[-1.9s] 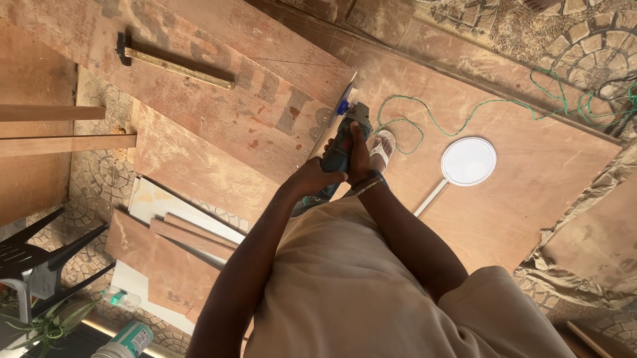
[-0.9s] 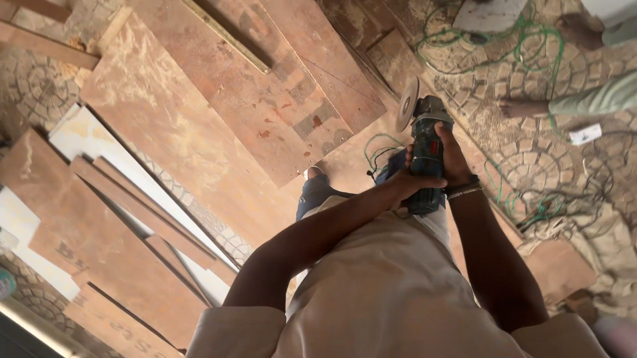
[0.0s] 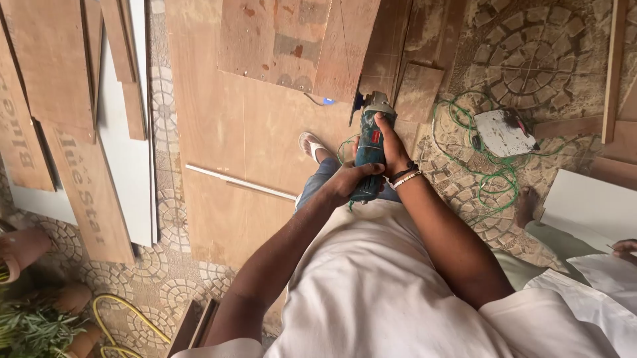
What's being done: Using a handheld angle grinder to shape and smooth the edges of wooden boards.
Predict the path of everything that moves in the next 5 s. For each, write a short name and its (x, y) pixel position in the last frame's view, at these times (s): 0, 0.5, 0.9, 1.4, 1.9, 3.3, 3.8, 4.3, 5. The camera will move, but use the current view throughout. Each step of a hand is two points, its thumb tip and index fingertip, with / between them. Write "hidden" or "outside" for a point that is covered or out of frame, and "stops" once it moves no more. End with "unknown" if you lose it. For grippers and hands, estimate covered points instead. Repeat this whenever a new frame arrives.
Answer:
teal angle grinder: (371, 142) (367, 144) (367, 138) (377, 119) (372, 129) (388, 82) (387, 72) (394, 31) (401, 30)
left hand: (379, 167)/(382, 171) (374, 165)/(377, 170) (377, 153)/(380, 162) (388, 134)/(389, 144) (383, 142)/(383, 152) (398, 95)/(397, 109) (397, 84)/(398, 100) (406, 40)/(407, 63) (410, 43)/(406, 61)
right hand: (379, 116)/(363, 131) (376, 117)/(359, 132) (377, 107)/(361, 124) (386, 85)/(367, 109) (381, 99)/(361, 121) (398, 47)/(378, 71) (399, 39)/(378, 66) (410, 0)/(387, 32) outside/(386, 22)

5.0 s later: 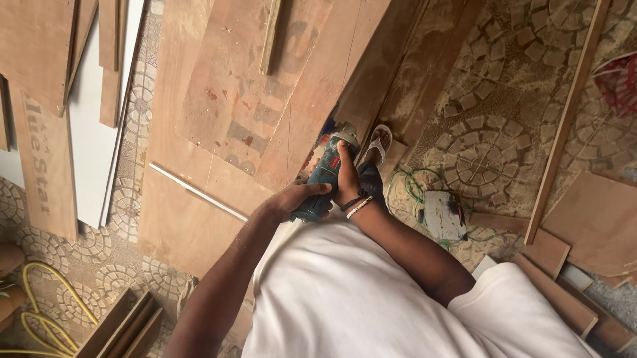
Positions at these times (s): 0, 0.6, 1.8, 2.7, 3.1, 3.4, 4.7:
teal angle grinder: (329, 167) (333, 167) (330, 175) (324, 182) (337, 158) (347, 141) (338, 158)
left hand: (327, 189)/(328, 192) (333, 186)/(333, 194) (332, 195)/(333, 205) (320, 204)/(322, 208) (335, 178)/(333, 183) (346, 159)/(345, 166) (335, 178)/(334, 184)
right hand: (345, 141)/(324, 149) (346, 140)/(327, 153) (341, 151)/(324, 166) (337, 159)/(319, 171) (352, 133)/(331, 146) (362, 112)/(347, 125) (352, 132)/(330, 146)

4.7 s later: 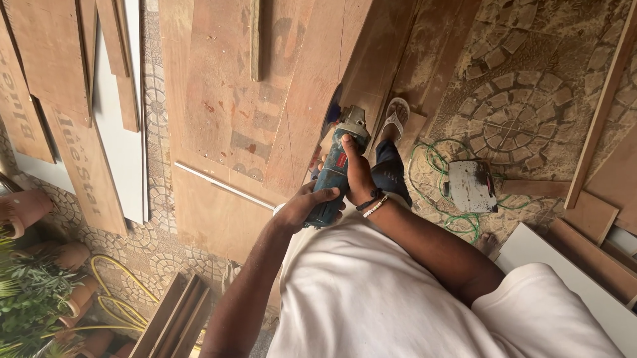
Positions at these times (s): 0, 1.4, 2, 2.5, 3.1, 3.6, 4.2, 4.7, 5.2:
teal angle grinder: (338, 164) (400, 139) (386, 169) (363, 168) (345, 174) (332, 186) (327, 182) (326, 188) (327, 183)
left hand: (335, 189)/(337, 189) (417, 189)/(391, 160) (399, 220)/(384, 187) (384, 211)/(351, 193) (355, 214)/(330, 197) (337, 228)/(316, 207) (334, 225)/(308, 202) (334, 229)/(306, 208) (337, 227)/(312, 210)
right hand: (350, 136)/(331, 148) (412, 110)/(387, 128) (390, 146)/(374, 154) (363, 142)/(352, 157) (345, 149)/(336, 157) (337, 164)/(325, 173) (333, 163)/(318, 171) (332, 168)/(317, 179) (333, 164)/(318, 173)

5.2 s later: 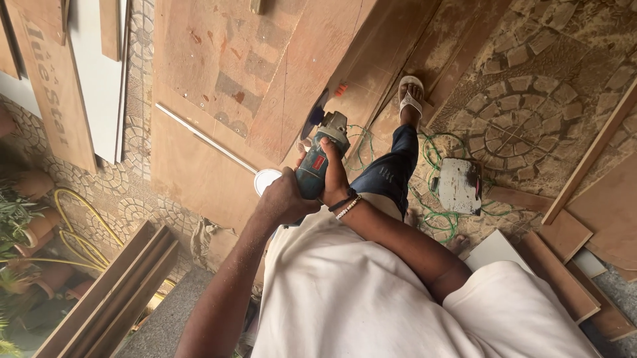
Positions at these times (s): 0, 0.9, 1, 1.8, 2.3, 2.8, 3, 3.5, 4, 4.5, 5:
teal angle grinder: (317, 159) (323, 158) (323, 149) (313, 170) (313, 174) (419, 171) (416, 169) (346, 199) (297, 205) (277, 226) (302, 191)
left hand: (318, 210)/(295, 186) (320, 208)/(294, 184) (324, 200)/(295, 176) (312, 217)/(288, 195) (312, 221)/(286, 198) (313, 131)/(297, 117) (305, 140)/(292, 122) (282, 181)/(265, 165) (297, 227)/(301, 229) (276, 248)/(278, 246) (298, 210)/(302, 210)
right hand: (328, 139)/(309, 146) (330, 136)/(314, 141) (332, 129)/(313, 136) (322, 150)/(305, 159) (321, 153)/(303, 163) (447, 145)/(419, 151) (448, 140)/(415, 147) (363, 179)/(349, 174) (306, 184)/(302, 178) (288, 205)/(280, 203) (316, 166)/(302, 165)

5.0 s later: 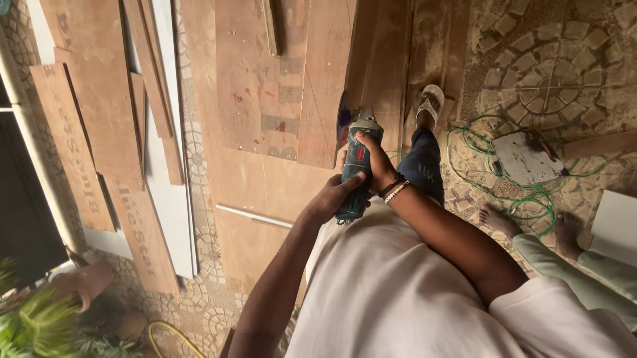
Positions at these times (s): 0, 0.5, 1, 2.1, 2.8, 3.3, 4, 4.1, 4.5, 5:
teal angle grinder: (357, 162) (445, 90) (436, 96) outside outside outside outside outside outside outside
left hand: (361, 173)/(365, 184) (339, 154)/(317, 137) (343, 157)/(319, 137) outside outside outside outside outside outside outside
right hand: (361, 131)/(348, 143) (452, 53)/(433, 73) (447, 60)/(428, 79) outside outside outside outside outside outside outside

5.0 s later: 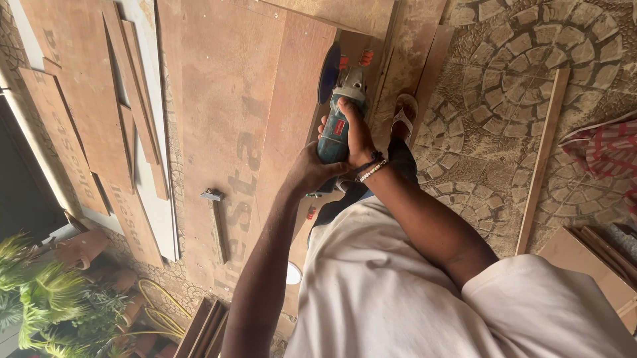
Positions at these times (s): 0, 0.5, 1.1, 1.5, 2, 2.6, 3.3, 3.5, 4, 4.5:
teal angle grinder: (338, 126) (330, 150) (310, 199) (308, 208) (307, 210) (303, 226) (299, 227) (296, 236) (296, 237) (301, 222)
left hand: (348, 169)/(331, 154) (342, 192)/(323, 172) (317, 236)/(307, 217) (315, 245)/(307, 226) (314, 246)/(300, 228) (308, 259)/(295, 247) (304, 261)/(290, 248) (301, 269)/(290, 255) (301, 271)/(290, 256) (305, 256)/(292, 241)
right hand: (344, 100)/(332, 107) (335, 126)/(325, 131) (314, 183)/(308, 179) (310, 194)/(305, 189) (310, 192)/(303, 189) (304, 208)/(298, 207) (301, 213)/(296, 209) (297, 224)/(293, 218) (296, 224)/(291, 220) (303, 209)/(299, 205)

